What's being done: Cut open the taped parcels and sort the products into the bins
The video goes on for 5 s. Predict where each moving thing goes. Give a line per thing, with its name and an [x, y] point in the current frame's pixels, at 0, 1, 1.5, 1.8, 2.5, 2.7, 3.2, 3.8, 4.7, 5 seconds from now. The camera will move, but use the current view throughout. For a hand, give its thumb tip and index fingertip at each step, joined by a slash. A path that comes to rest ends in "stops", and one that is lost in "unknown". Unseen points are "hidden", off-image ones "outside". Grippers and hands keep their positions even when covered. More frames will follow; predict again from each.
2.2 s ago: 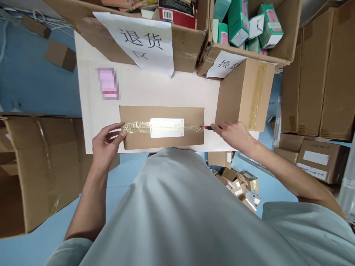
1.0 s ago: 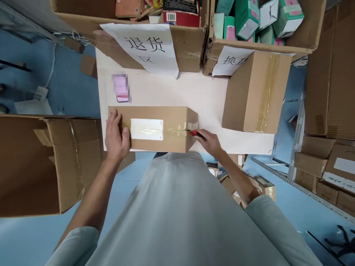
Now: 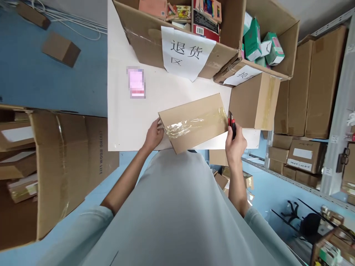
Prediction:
long taped cardboard parcel with white labels: [193, 123] [190, 121] [190, 122] [194, 121] [197, 121] [198, 120] [195, 120] [191, 125] [190, 129] [201, 127]
red and black utility knife: [232, 125] [174, 143] [176, 149] [185, 154] [236, 131] [231, 128] [226, 118] [240, 131] [227, 138] [233, 141]
left hand: [166, 126]/[165, 118] [169, 118]/[170, 111] [168, 118]/[170, 110] [169, 118]/[171, 109] [223, 125]/[226, 120] [222, 125]/[224, 120] [221, 126]/[225, 119] [211, 132]/[215, 121] [169, 145]/[155, 125] [176, 133]/[174, 124]
right hand: [232, 127]/[231, 123] [173, 148]/[176, 134] [180, 160]/[180, 146] [185, 158]/[185, 143] [236, 134]/[231, 127] [232, 131]/[228, 122] [230, 125]/[226, 119] [239, 132]/[234, 127] [225, 131]/[223, 132] [233, 135]/[232, 135]

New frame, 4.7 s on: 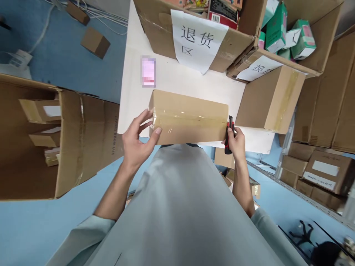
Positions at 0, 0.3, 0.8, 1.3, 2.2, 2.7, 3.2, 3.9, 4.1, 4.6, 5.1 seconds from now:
long taped cardboard parcel with white labels: [189, 118] [201, 119] [193, 118] [191, 118] [201, 120] [198, 121] [195, 116] [190, 109] [202, 114] [198, 115] [197, 115]
red and black utility knife: [229, 134] [234, 139] [172, 119] [168, 117] [222, 123] [244, 129] [233, 126] [234, 117] [239, 112] [193, 124] [167, 134]
left hand: [161, 129]/[150, 108] [173, 120]/[174, 112] [170, 121]/[172, 114] [170, 121]/[173, 114] [173, 120]/[169, 114] [173, 118]/[165, 111] unknown
right hand: [228, 126]/[227, 129] [236, 132]/[237, 133] [181, 123]/[184, 121] [180, 122]/[184, 119] [230, 129]/[223, 128] [236, 130]/[234, 129] [227, 126]/[221, 127] [230, 117]/[226, 119] [237, 114]/[235, 112] [202, 131]/[204, 126] [179, 141]/[181, 129]

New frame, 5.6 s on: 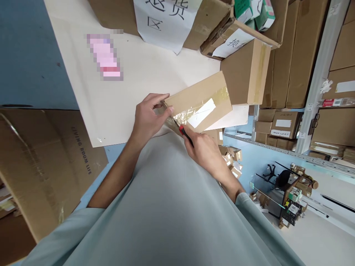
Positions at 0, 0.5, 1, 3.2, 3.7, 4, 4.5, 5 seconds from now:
long taped cardboard parcel with white labels: [197, 103] [201, 104] [211, 101] [202, 104] [211, 98] [192, 95] [183, 105] [188, 100]
red and black utility knife: [185, 134] [200, 145] [233, 120] [252, 92] stops
left hand: [172, 108]/[171, 95] [178, 102]/[173, 90] [231, 105]/[232, 96] [138, 118]/[139, 120] [171, 99]/[174, 106] [154, 99]/[149, 98] [160, 126]/[142, 101] [173, 128]/[140, 105]
right hand: [186, 137]/[182, 126] [204, 148]/[198, 135] [242, 121]/[238, 113] [221, 104]/[222, 89] [243, 97]/[239, 90] [227, 98]/[216, 95] [221, 98]/[221, 80] [220, 71]/[216, 78]

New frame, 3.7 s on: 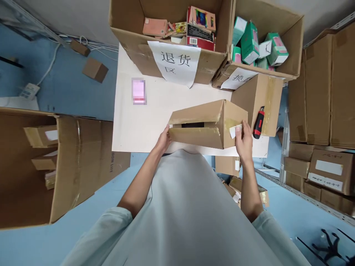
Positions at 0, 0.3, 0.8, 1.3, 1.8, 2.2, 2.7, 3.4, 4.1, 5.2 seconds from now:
long taped cardboard parcel with white labels: [206, 125] [185, 121] [177, 129] [182, 124] [182, 123] [181, 125] [177, 125] [175, 125] [175, 126] [178, 130]
pink illustrated booklet: hidden hidden hidden hidden hidden hidden hidden [182, 123] [182, 125] [174, 102]
white foam packing sheet: hidden [176, 127] [176, 127] [176, 127] [176, 127] [176, 127] [176, 127] [205, 124] [190, 131] [190, 131]
left hand: [170, 123]/[175, 128] [145, 122]/[149, 121] [146, 145]/[142, 123] [162, 148]/[144, 126] [168, 147]/[177, 130] [162, 141]/[165, 129] [162, 127]/[162, 127] [202, 136]/[206, 137] [184, 125]/[184, 122] [145, 85]/[146, 87]
right hand: [237, 127]/[240, 119] [222, 127]/[217, 122] [213, 126]/[219, 109] [212, 102]/[214, 107] [198, 110]/[198, 108] [198, 137]/[203, 115] [204, 151]/[211, 119] [205, 150]/[203, 134] [206, 149]/[207, 139] [198, 120]/[197, 107]

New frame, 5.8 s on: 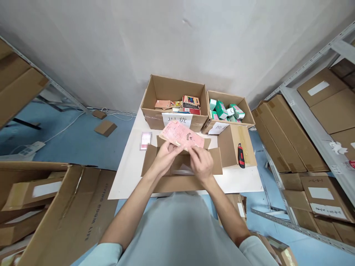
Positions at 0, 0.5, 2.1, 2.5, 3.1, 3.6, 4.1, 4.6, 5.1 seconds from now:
long taped cardboard parcel with white labels: [182, 166] [182, 166] [182, 166] [179, 163] [201, 198] outside outside outside outside
pink illustrated booklet: [182, 136] [187, 135] [175, 109] stops
left hand: [184, 145]/[181, 137] [183, 143]/[177, 131] [142, 141]/[142, 143] [157, 162]/[156, 158] [185, 184]/[188, 174] unknown
right hand: [191, 153]/[186, 149] [195, 144]/[195, 143] [222, 151]/[219, 152] [206, 169]/[207, 163] [225, 242]/[229, 228] outside outside outside [245, 170]/[245, 168]

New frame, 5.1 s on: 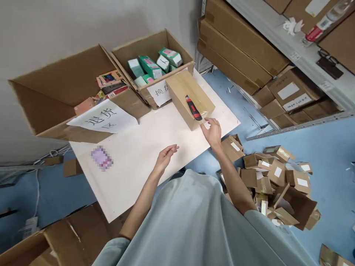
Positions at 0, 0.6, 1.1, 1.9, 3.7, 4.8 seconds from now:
red and black utility knife: [194, 109] [219, 101] [213, 116] [207, 121] stops
second taped cardboard parcel: [190, 98] [190, 98] [188, 97] [167, 120] [151, 147] [150, 144]
left hand: [177, 146]/[178, 146] [180, 123]/[180, 122] [193, 117]/[187, 117] [158, 138]/[139, 138] [128, 173]/[138, 172] [120, 169]/[120, 164]
right hand: [200, 123]/[202, 120] [216, 109]/[220, 106] [212, 116]/[213, 117] [175, 146]/[173, 146] unknown

